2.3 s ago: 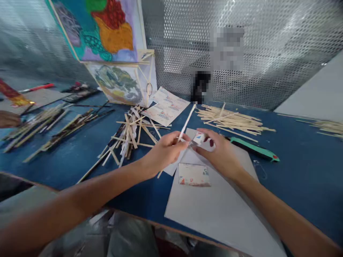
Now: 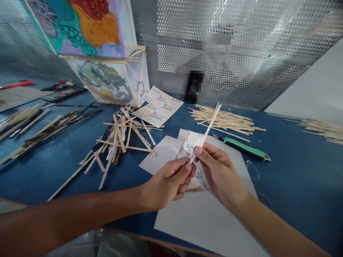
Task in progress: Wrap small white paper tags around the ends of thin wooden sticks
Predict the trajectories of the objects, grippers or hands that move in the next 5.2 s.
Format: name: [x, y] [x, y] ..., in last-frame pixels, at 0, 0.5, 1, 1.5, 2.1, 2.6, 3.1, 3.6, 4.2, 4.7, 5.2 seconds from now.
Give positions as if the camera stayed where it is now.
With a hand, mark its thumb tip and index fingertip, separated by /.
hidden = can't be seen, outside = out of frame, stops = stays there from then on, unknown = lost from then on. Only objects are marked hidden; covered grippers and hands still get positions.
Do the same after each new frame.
thin wooden stick: [199, 146] [191, 151] [196, 153] [203, 158] [186, 144] [190, 146] [184, 148] [182, 152] [180, 157] [179, 157] [185, 149]
small white printed paper piece: [193, 143] [194, 140] [210, 127] [232, 132] [224, 137] [218, 140] [173, 117] stops
green utility knife: [244, 148] [244, 148] [244, 148] [244, 148] [244, 148] [244, 148] [227, 134] [206, 148] [208, 148] [209, 150] [212, 149]
left hand: [193, 158]/[191, 174] [190, 157]/[188, 172] [193, 158]/[193, 174] [199, 169]/[199, 181] [170, 144]/[181, 142] [191, 157]/[194, 165] [185, 156]/[185, 159] [185, 150]/[190, 155] [183, 149]/[193, 155] [181, 149]/[194, 158] [182, 151]/[193, 159]
right hand: [199, 144]/[194, 148] [199, 139]/[201, 149] [207, 145]/[199, 141] [227, 130]/[222, 130] [205, 149]/[198, 145] [213, 142]/[214, 142] [225, 140]/[224, 128] [205, 156]/[204, 140] [206, 156]/[206, 142] [206, 158]/[207, 142] [208, 157]/[210, 141]

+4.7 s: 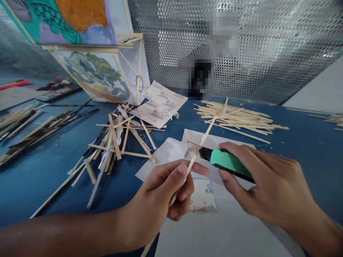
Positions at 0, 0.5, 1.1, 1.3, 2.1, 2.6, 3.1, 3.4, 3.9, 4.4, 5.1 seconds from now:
thin wooden stick: [186, 171] [194, 161] [188, 169] [184, 171] [183, 175] [189, 169] [194, 166] [191, 171] [190, 170] [195, 164] [202, 167]
green utility knife: [227, 163] [235, 161] [237, 159] [232, 159] [233, 160] [234, 160] [239, 162] [233, 160] [231, 160] [241, 160] [242, 172]
left hand: [188, 161]/[207, 173] [191, 164]/[206, 175] [184, 157]/[206, 169] [186, 158]/[207, 165] [184, 177]/[204, 165] [186, 177]/[208, 163] [189, 179]/[215, 162] [191, 176]/[212, 162] [191, 177]/[209, 163] [196, 175]/[210, 155] [208, 193]/[213, 195]
right hand: [221, 171]/[222, 148] [225, 170]/[227, 148] [227, 165]/[230, 145] [226, 164]/[229, 146] [225, 164]/[226, 144] [229, 163]/[229, 143] [228, 165]/[231, 145] [226, 163]/[229, 145] [224, 163]/[228, 145] [229, 161]/[235, 144] [231, 175]/[234, 152]

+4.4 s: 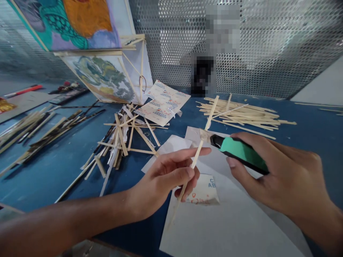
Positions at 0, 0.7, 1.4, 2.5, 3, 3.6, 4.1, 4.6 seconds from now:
thin wooden stick: [196, 157] [202, 159] [188, 156] [179, 133] [192, 149] [249, 163] [224, 156] [214, 163]
green utility knife: [240, 152] [239, 163] [218, 158] [200, 124] [272, 119] [266, 169] [239, 150] hidden
left hand: [197, 167]/[211, 149] [208, 183]/[213, 184] [194, 159]/[194, 169] [189, 131]/[191, 133] [194, 161]/[200, 169] [257, 189]/[251, 215] [231, 162]/[238, 175] [235, 192]/[234, 193]
right hand: [230, 155]/[236, 138] [232, 168]/[234, 146] [216, 165]/[214, 146] [198, 132]/[204, 122] [272, 121]/[271, 107] [255, 178]/[260, 154] [239, 160]/[240, 146] [274, 109]/[263, 112]

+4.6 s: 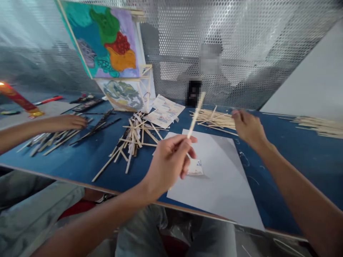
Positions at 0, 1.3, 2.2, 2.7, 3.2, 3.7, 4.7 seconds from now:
thin wooden stick: [189, 136] [160, 116] [192, 135] [192, 136] [193, 144] stops
small white printed paper piece: [177, 120] [168, 118] [202, 137] [192, 132] [198, 125] [192, 138] [195, 131]
left hand: [195, 143]/[197, 148] [165, 117]/[166, 115] [188, 139]/[187, 152] [189, 143]/[189, 154] [194, 146]/[193, 157] [194, 147]/[192, 159] [194, 146]/[191, 155]
right hand: [228, 116]/[227, 118] [174, 115]/[172, 115] [202, 131]/[203, 134] [195, 136]/[193, 140] [200, 124]/[207, 135] [199, 129]/[206, 141] [197, 126]/[203, 140]

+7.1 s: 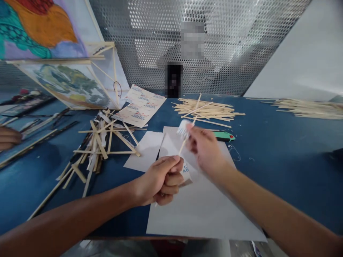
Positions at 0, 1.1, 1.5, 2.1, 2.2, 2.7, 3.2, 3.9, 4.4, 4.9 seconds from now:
thin wooden stick: [181, 151] [176, 146] [177, 148] [182, 153] [181, 153] [181, 155] [180, 156] [179, 154] [182, 159] [182, 157]
small white printed paper piece: [184, 129] [204, 126] [193, 135] [187, 136] [189, 137] [190, 140] [185, 141] [187, 127] [197, 138] [198, 123]
left hand: [181, 155]/[171, 173] [174, 152]/[171, 166] [175, 153]/[177, 168] [181, 158]/[184, 171] [180, 157]/[184, 170] [181, 158]/[185, 172] [181, 158]/[182, 172] [180, 157]/[181, 170] [184, 160]/[183, 177] [183, 162]/[181, 178]
right hand: [182, 129]/[189, 146] [208, 127]/[209, 116] [200, 133]/[205, 129] [194, 135]/[191, 138] [194, 135]/[188, 140] [190, 134]/[186, 141] [188, 134]/[185, 140] [184, 135]/[189, 143] [194, 133]/[195, 132] [194, 133]/[197, 135]

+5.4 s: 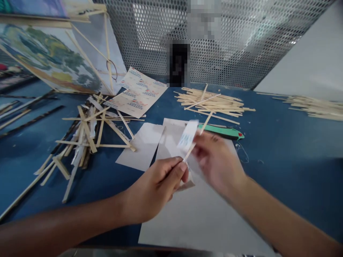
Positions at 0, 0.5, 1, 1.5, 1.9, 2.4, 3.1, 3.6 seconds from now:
thin wooden stick: [186, 156] [185, 154] [185, 153] [192, 148] [192, 145] [189, 143] [196, 142] [200, 145]
small white printed paper piece: [188, 136] [200, 115] [202, 114] [230, 104] [196, 127] [195, 125] [183, 149] [258, 92]
left hand: [188, 162]/[183, 184] [186, 159]/[182, 180] [186, 160]/[183, 182] [183, 157]/[181, 177] [180, 156]/[178, 175] [180, 153]/[175, 173] [183, 155]/[175, 174] [182, 161]/[186, 180]
right hand: [192, 129]/[196, 129] [180, 144]/[181, 147] [207, 115]/[207, 118] [224, 109]/[232, 115] [202, 122]/[210, 134] [195, 129]/[202, 143] [211, 112]/[216, 120] [253, 94]/[260, 103]

